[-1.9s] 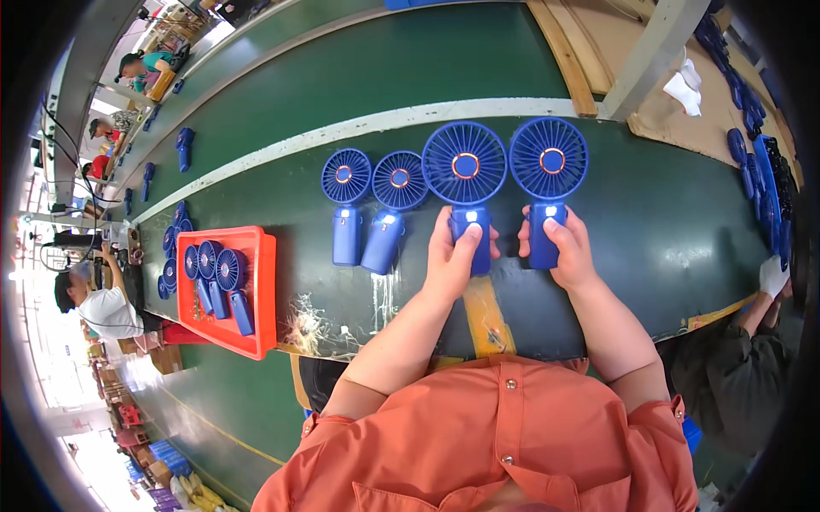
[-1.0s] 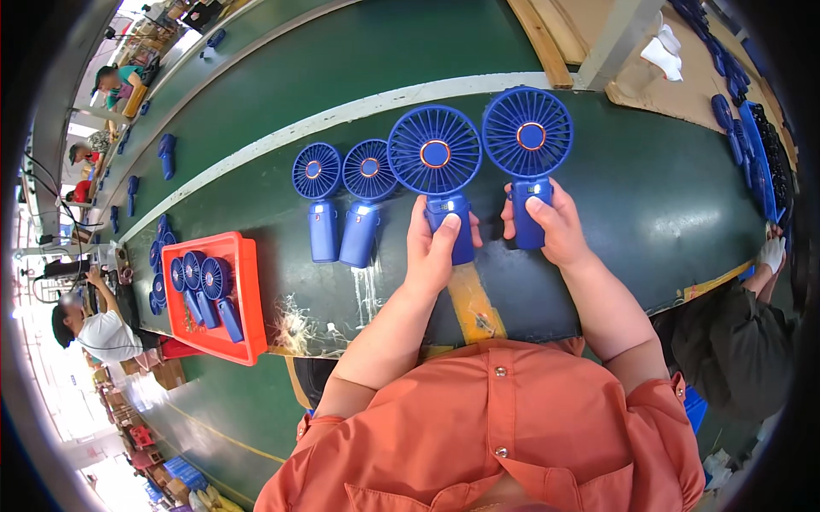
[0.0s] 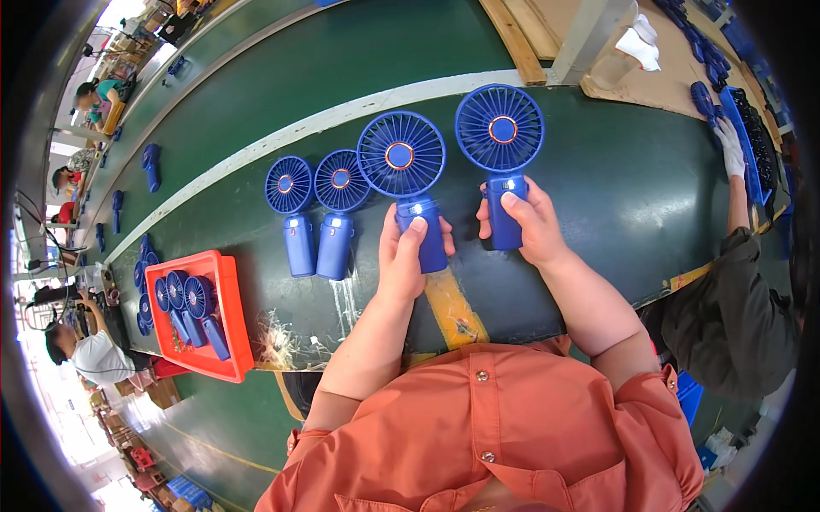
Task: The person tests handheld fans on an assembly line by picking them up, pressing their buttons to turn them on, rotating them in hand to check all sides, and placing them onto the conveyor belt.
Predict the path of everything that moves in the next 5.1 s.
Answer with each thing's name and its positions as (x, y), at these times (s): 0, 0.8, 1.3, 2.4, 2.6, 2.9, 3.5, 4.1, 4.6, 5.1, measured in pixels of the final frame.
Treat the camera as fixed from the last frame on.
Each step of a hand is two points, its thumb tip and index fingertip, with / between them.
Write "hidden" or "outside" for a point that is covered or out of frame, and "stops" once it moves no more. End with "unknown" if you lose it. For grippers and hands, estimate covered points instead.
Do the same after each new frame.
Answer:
blue handheld fan: (410, 187) (437, 196) (448, 204) (433, 188) (429, 186) (441, 200) (716, 132) (708, 125) stops
blue handheld fan: (502, 163) (482, 177) (466, 190) (475, 190) (479, 181) (484, 209) (722, 181) (732, 184) stops
blue handheld fan: (293, 214) (293, 214) (293, 214) (293, 214) (293, 214) (293, 214) (293, 214) (336, 217) (322, 199) (382, 188)
blue handheld fan: (338, 212) (338, 212) (338, 212) (338, 212) (338, 212) (338, 212) (338, 212) (442, 172) (484, 159) (537, 246)
left hand: (421, 220)/(425, 206) (416, 206)/(458, 198) (426, 208)/(470, 210) (399, 197)/(451, 196) (401, 195)/(450, 194) (435, 217)/(454, 220) (356, 261)/(334, 238) (364, 249)/(326, 215) (364, 226)/(346, 215) (410, 209)/(403, 200)
right hand: (503, 196)/(490, 189) (523, 210)/(494, 176) (481, 253)/(479, 198) (502, 194)/(479, 183) (502, 188)/(478, 178) (477, 221)/(456, 210) (686, 149)/(683, 144) (476, 212)/(476, 167) (494, 203)/(497, 180) (562, 266)/(563, 215)

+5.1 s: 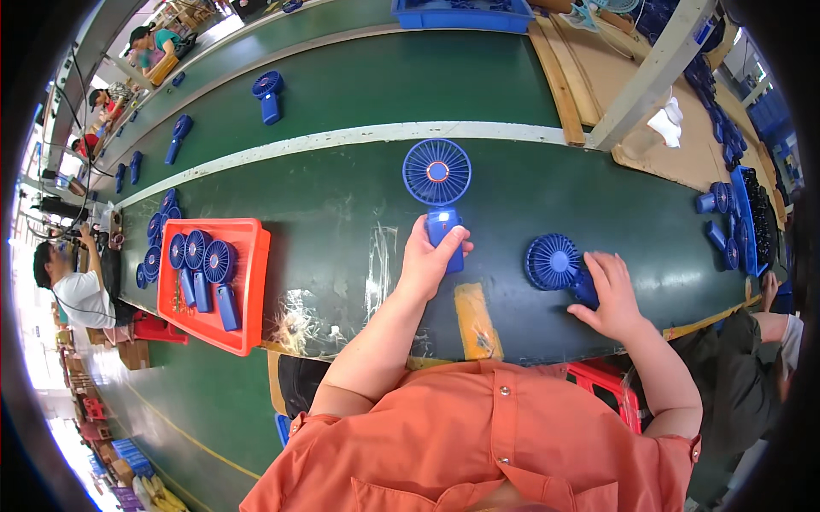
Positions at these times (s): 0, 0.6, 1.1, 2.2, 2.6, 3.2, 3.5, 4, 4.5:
blue handheld fan: (441, 202) (425, 198) (427, 206) (475, 205) (474, 209) (477, 208) stops
blue handheld fan: (566, 270) (530, 256) (560, 267) (545, 203) (539, 208) (550, 206) stops
left hand: (459, 227)/(451, 219) (440, 230)/(446, 225) (437, 222)/(454, 236) (484, 240)/(476, 227) (481, 245)/(474, 233) (471, 241)/(470, 227) stops
right hand: (575, 300)/(584, 255) (532, 254)/(526, 234) (581, 289)/(594, 254) (538, 234)/(521, 226) (528, 242)/(518, 236) (539, 238)/(526, 229) (538, 239)/(527, 229) (537, 240)/(528, 229) (544, 235)/(528, 229)

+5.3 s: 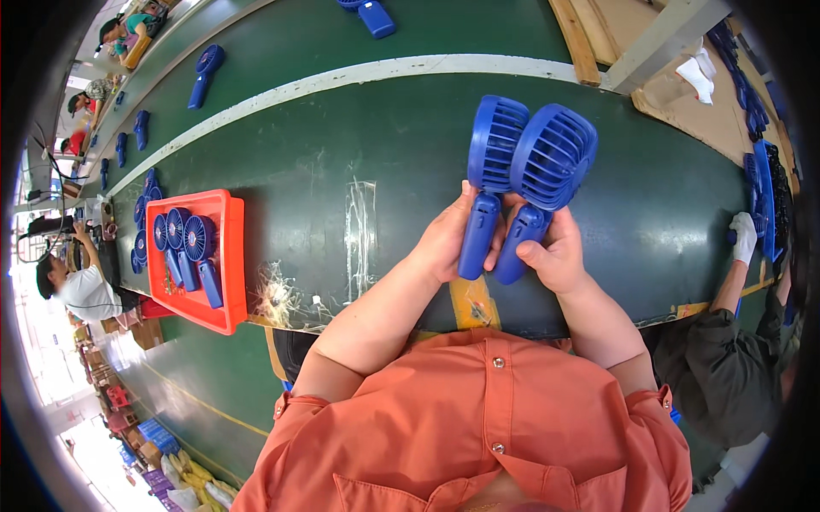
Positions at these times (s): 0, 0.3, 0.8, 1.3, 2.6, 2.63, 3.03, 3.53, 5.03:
blue handheld fan: (489, 186) (487, 184) (460, 152) (462, 160) (755, 182) (754, 171) (738, 171) stops
blue handheld fan: (541, 192) (540, 188) (555, 154) (558, 156) (732, 198) (751, 201) (754, 203) hidden hidden
blue handheld fan: (368, 12) (368, 12) (368, 12) (368, 12) (368, 12) (368, 12) (368, 12) outside (549, 161)
blue handheld fan: (205, 74) (205, 74) (205, 74) (205, 74) (205, 74) (205, 74) (205, 74) (254, 18) (448, 156)
left hand: (459, 178)/(512, 201) (456, 178)/(504, 213) (427, 163)/(476, 158) (427, 163)/(475, 164) (452, 177)/(460, 165) (447, 177)/(455, 165) (286, 64)/(312, 71) (276, 47)/(256, 59) (458, 190)/(462, 181)
right hand: (520, 249)/(520, 191) (518, 246)/(519, 192) (544, 194)/(542, 156) (554, 190)/(540, 150) (734, 175)/(735, 182) (733, 163)/(736, 167) (529, 56)/(527, 30) (493, 31)/(508, 27) (544, 197)/(524, 186)

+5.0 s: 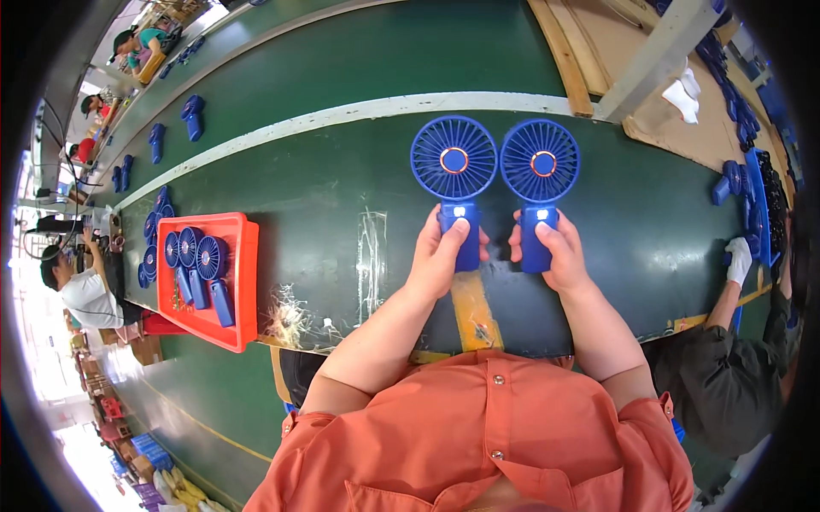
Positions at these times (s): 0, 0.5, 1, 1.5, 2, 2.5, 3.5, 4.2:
blue handheld fan: (539, 192) (546, 196) (549, 199) (553, 198) (547, 197) (530, 211) (540, 187) (554, 195)
blue handheld fan: (456, 189) (456, 191) (460, 195) (463, 194) (469, 204) (483, 215) (466, 191) (479, 197)
left hand: (463, 221)/(467, 212) (458, 224)/(463, 215) (460, 227)/(464, 217) (455, 222)/(463, 216) (448, 207)/(481, 200) (463, 213)/(505, 224) (435, 208)/(475, 194) (444, 212)/(485, 201)
right hand: (541, 225)/(523, 216) (540, 228)/(527, 219) (539, 231)/(525, 218) (539, 230)/(529, 218) (571, 227)/(534, 200) (516, 267)/(516, 219) (530, 243)/(529, 191) (542, 247)/(533, 195)

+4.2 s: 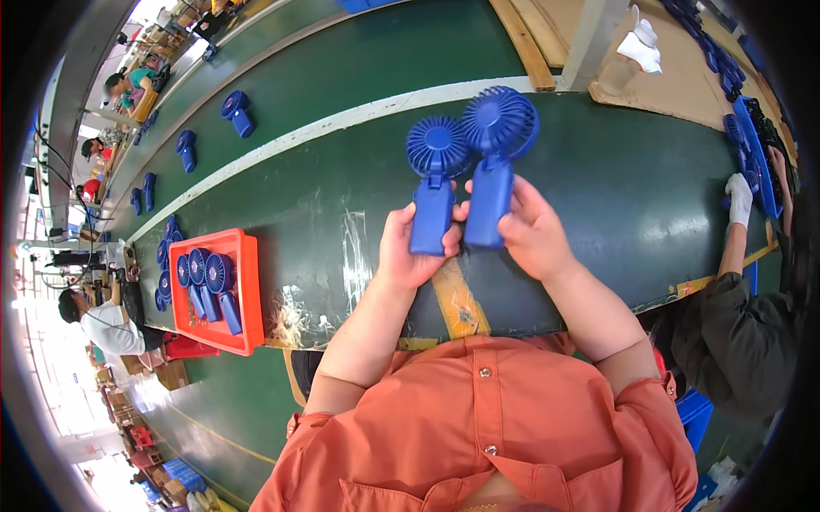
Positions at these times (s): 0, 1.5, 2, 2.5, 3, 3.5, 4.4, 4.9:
blue handheld fan: (495, 164) (704, 163) (721, 178) (721, 178) (721, 178) (721, 178) hidden hidden
blue handheld fan: (436, 182) (724, 158) (713, 136) stops
blue handheld fan: (237, 113) (237, 113) (237, 113) (237, 113) (217, 91) (435, 210) (501, 167) (501, 169)
blue handheld fan: (187, 150) (187, 150) (187, 150) (187, 150) (218, 106) (356, 200) (408, 173) (402, 176)
left hand: (408, 201)/(448, 186) (402, 219)/(391, 181) (329, 121)/(315, 117) (265, 108)/(245, 117) (268, 113)/(254, 117) (391, 262)/(359, 214) (436, 202)/(437, 192) (432, 211)/(435, 197)
right hand: (501, 220)/(490, 172) (714, 146)/(708, 141) (554, 198)/(558, 199) (535, 223)/(538, 222) (501, 221)/(501, 218) (449, 218)/(437, 224) (511, 200)/(499, 192) (508, 204)/(497, 195)

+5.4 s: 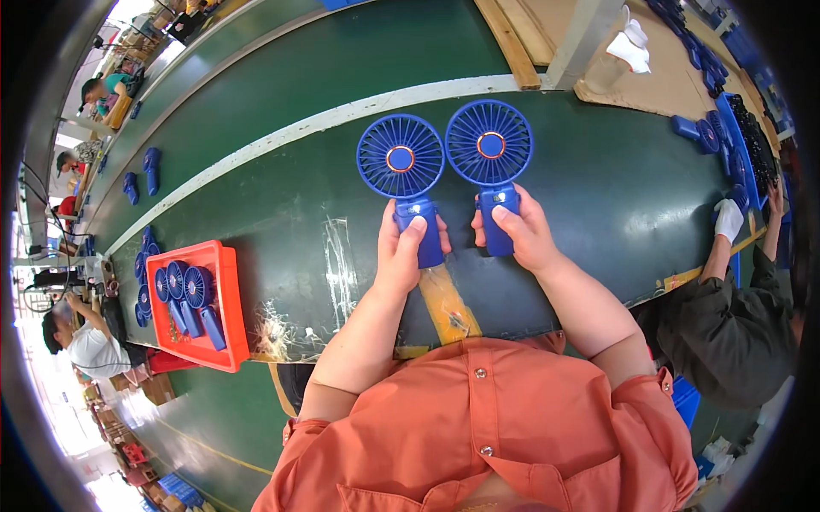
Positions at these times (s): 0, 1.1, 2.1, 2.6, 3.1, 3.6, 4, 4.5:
blue handheld fan: (493, 174) (502, 171) (495, 182) (493, 206) (491, 190) (532, 171) (592, 169) (674, 166)
blue handheld fan: (409, 187) (413, 191) (421, 194) (463, 202) (186, 284) (334, 423) hidden hidden
left hand: (420, 219)/(422, 205) (428, 220)/(429, 208) (417, 216)/(431, 201) (460, 238)/(452, 206) (233, 308)/(217, 298) (331, 420)/(331, 414) (343, 425)/(346, 416) (188, 413)/(188, 409)
right hand: (495, 209)/(484, 197) (509, 203)/(492, 194) (489, 236)/(479, 186) (491, 240)/(471, 212) (493, 212)/(480, 198) (535, 176)/(526, 152) (593, 164)/(586, 146) (682, 163)/(679, 156)

